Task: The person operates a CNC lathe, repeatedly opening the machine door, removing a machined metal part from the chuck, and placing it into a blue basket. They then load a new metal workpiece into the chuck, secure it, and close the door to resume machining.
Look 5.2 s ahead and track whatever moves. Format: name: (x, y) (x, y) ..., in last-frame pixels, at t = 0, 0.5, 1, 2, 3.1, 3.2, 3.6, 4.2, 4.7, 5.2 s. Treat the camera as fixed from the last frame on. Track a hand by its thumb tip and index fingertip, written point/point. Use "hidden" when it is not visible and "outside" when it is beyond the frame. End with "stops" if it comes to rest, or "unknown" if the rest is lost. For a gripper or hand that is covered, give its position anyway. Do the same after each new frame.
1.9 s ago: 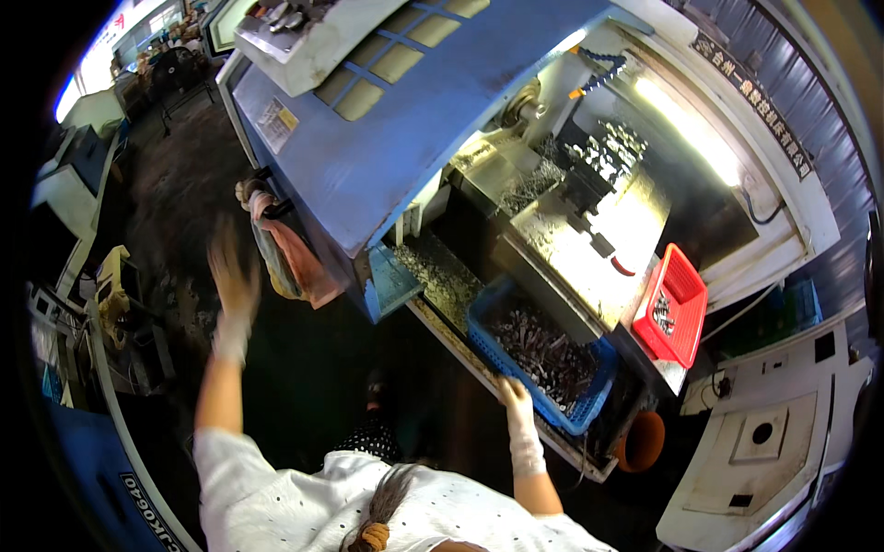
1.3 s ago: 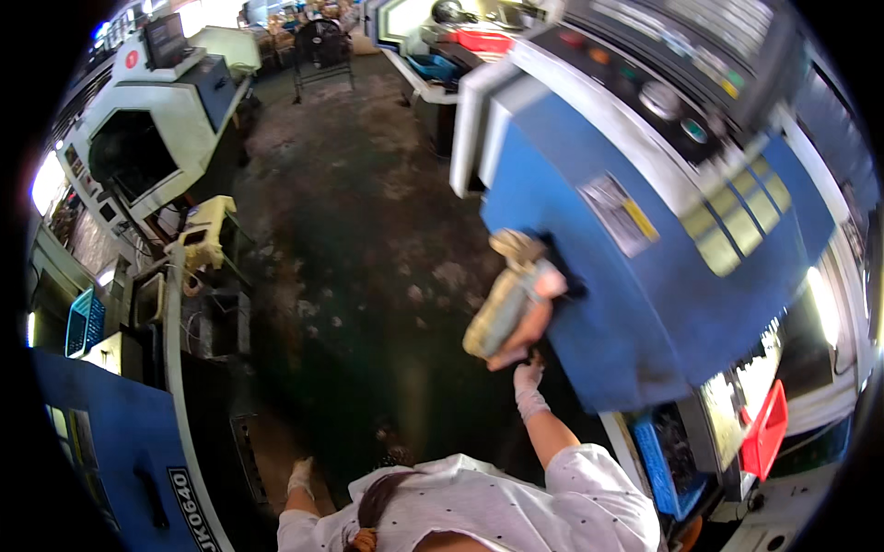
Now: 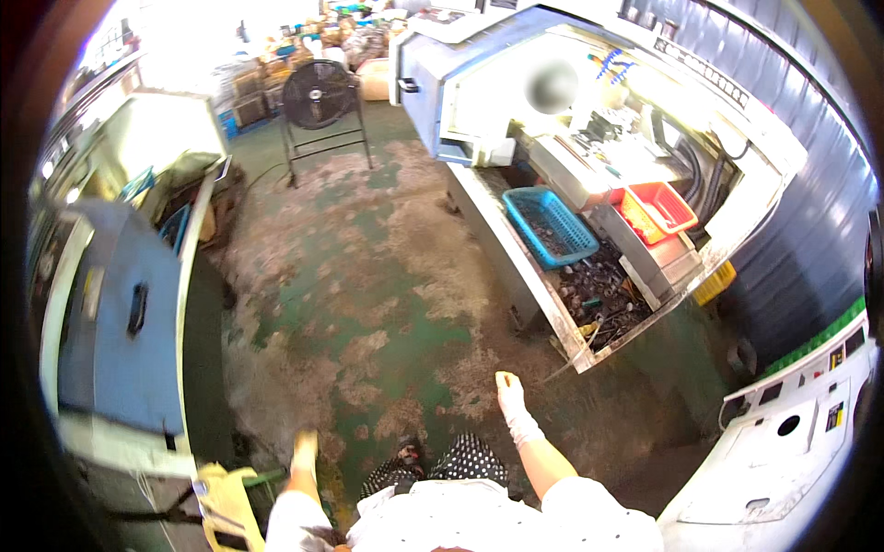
air blow gun with hose: hidden hidden hidden hidden (634, 273) (629, 227) (561, 116) (557, 112) (635, 245) hidden
small round machined metal part: hidden hidden (578, 118) (597, 145) hidden hidden hidden hidden hidden hidden
left hand: (316, 427)/(310, 427) (440, 161)/(425, 127) (423, 102)/(419, 82) (419, 97)/(411, 80) (417, 93)/(414, 72) (418, 94)/(414, 73) (421, 94)/(418, 72) (419, 93)/(415, 72) stops
right hand: (500, 374)/(504, 372) (517, 223)/(519, 220) (576, 118)/(574, 122) (599, 146)/(599, 145) (625, 262)/(622, 267) (624, 218)/(617, 222) (568, 111)/(557, 112) (563, 108)/(553, 110) (629, 233)/(628, 234) (553, 276)/(562, 278)

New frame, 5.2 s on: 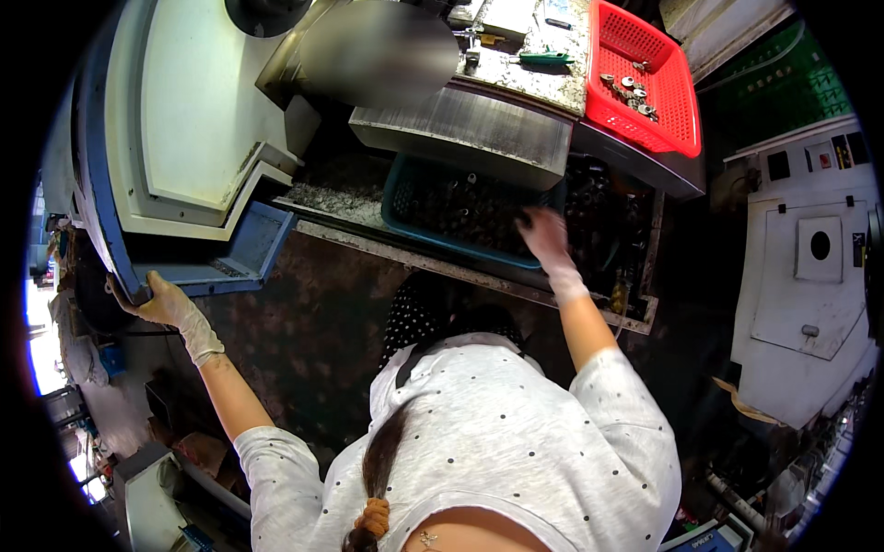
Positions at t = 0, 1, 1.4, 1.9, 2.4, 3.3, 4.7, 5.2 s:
small round metal blank: (524, 219) outside outside hidden hidden hidden hidden hidden
left hand: (147, 269)/(111, 277) (155, 276)/(117, 284) (158, 279)/(127, 288) (63, 232)/(44, 230) unknown
right hand: (528, 219)/(536, 207) outside outside outside outside (284, 394)/(289, 388) outside outside

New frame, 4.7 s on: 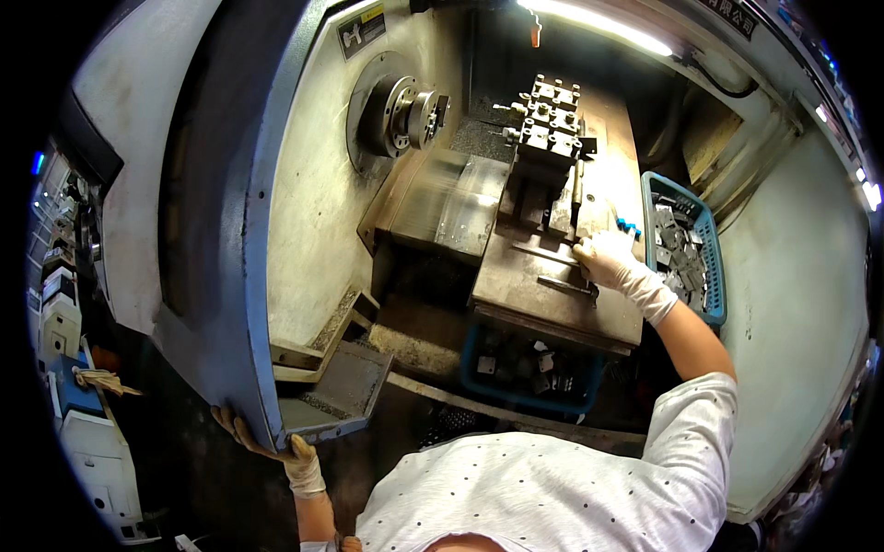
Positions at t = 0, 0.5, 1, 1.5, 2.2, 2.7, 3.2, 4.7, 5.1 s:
L-shaped hex key: (547, 253) (559, 243) (478, 209) (461, 118) (452, 111) (459, 130) (436, 128) (440, 139) (440, 143)
round lathe chuck fixture: (412, 116) (412, 116) (412, 116) (412, 116) (412, 116) (412, 116) (412, 116) (411, 95) (405, 96)
right hand: (584, 263)/(583, 252) (586, 260)/(587, 247) (482, 215)/(470, 211) (463, 111)/(455, 121) (451, 110)/(448, 119) (450, 137)/(443, 148) (422, 137)/(415, 146) (417, 155)/(417, 157) (438, 155)/(425, 169)

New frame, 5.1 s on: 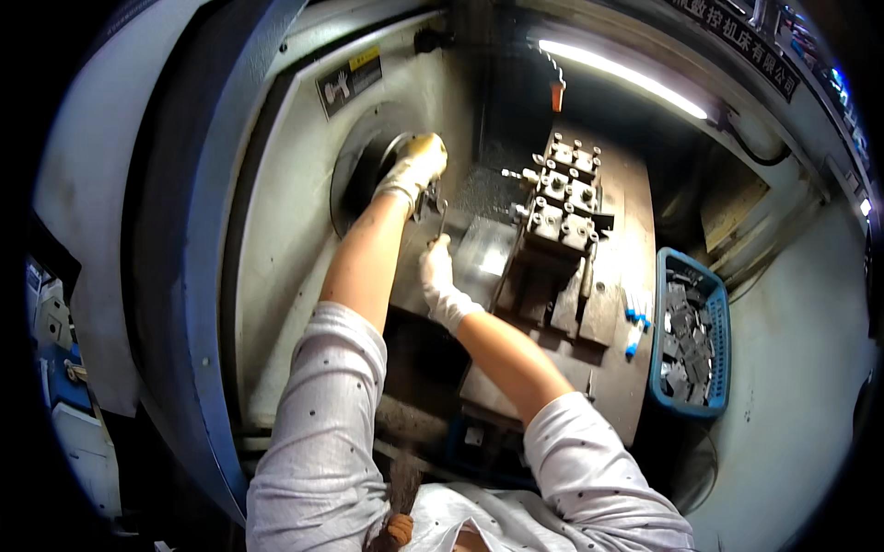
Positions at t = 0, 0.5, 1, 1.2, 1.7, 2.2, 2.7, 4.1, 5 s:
L-shaped hex key: (442, 222) (445, 218) (437, 226) (447, 224) (442, 211) (446, 204) (443, 225) hidden (436, 236)
left hand: (443, 152)/(440, 153) (433, 163)/(428, 150) (438, 153)/(433, 152) (446, 150)/(437, 153) (444, 150)/(437, 152) (437, 156)/(430, 150) (392, 174)/(402, 162) (410, 202)/(410, 197) (502, 460)/(495, 449)
right hand: (438, 236)/(424, 249) (447, 232)/(447, 241) (419, 258)/(426, 267) (438, 247)/(444, 248) (442, 208)/(437, 205) (446, 194)/(451, 202) (432, 256)/(423, 247) (417, 195)/(431, 190) (703, 369)/(726, 353)

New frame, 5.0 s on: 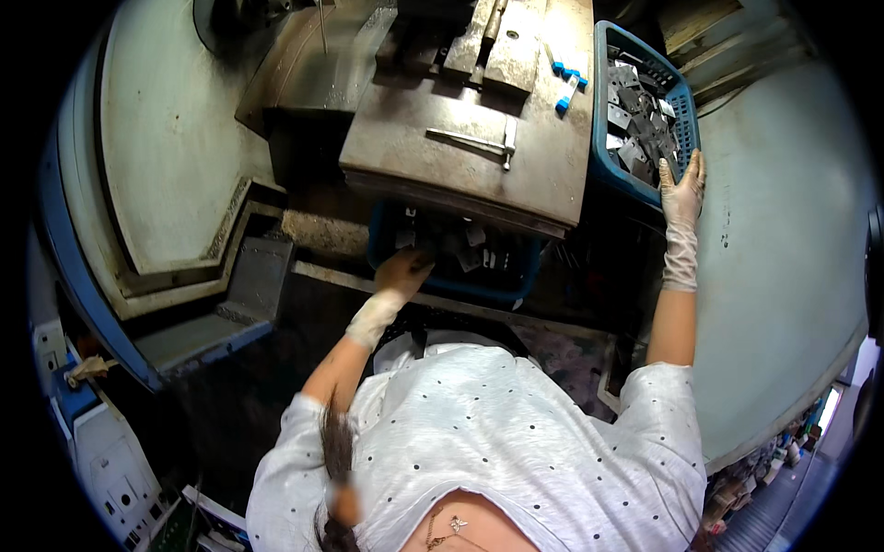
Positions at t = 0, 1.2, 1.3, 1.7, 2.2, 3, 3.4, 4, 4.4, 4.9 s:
L-shaped hex key: (322, 28) (322, 28) (322, 28) (322, 28) (322, 28) (322, 28) (335, 28) outside outside (337, 16)
flat metal plate with hole: (421, 259) (348, 241) (317, 227) (314, 144) outside (300, 5) (314, 1) (308, 4) outside hidden
left hand: (430, 263)/(423, 251) (334, 243)/(336, 237) (306, 243)/(306, 232) (306, 149)/(302, 140) outside (298, 4)/outside outside (302, 3)/outside (306, 1)/outside outside
right hand: (665, 162)/(695, 152) (364, 233)/(356, 234) (331, 214)/(325, 224) (331, 152)/(334, 98) (481, 216)/(486, 184) (333, 121)/(329, 110) (331, 59)/(326, 61) (320, 40)/(306, 32) (340, 0)/outside (331, 29)/(330, 34)

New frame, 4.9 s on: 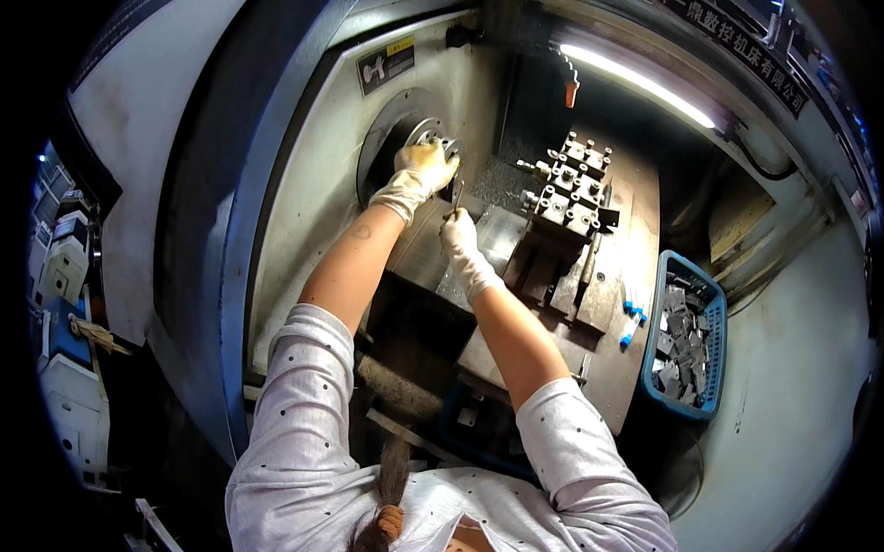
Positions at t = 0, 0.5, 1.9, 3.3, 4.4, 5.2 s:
L-shaped hex key: (457, 200) (456, 209) (464, 208) (433, 198) (577, 353) hidden
round lathe chuck fixture: (430, 155) (427, 156) (434, 156) (421, 153) hidden (263, 545)
left hand: (454, 164)/(435, 138) (457, 145)/(449, 140) (459, 147)/(454, 136) (459, 138)/(453, 136) (172, 313)/(86, 327) (246, 551)/outside
right hand: (451, 214)/(447, 216) (451, 221)/(445, 232) (448, 221)/(443, 234) (442, 192)/(433, 201) (580, 421)/(577, 410) (339, 545)/(328, 544)

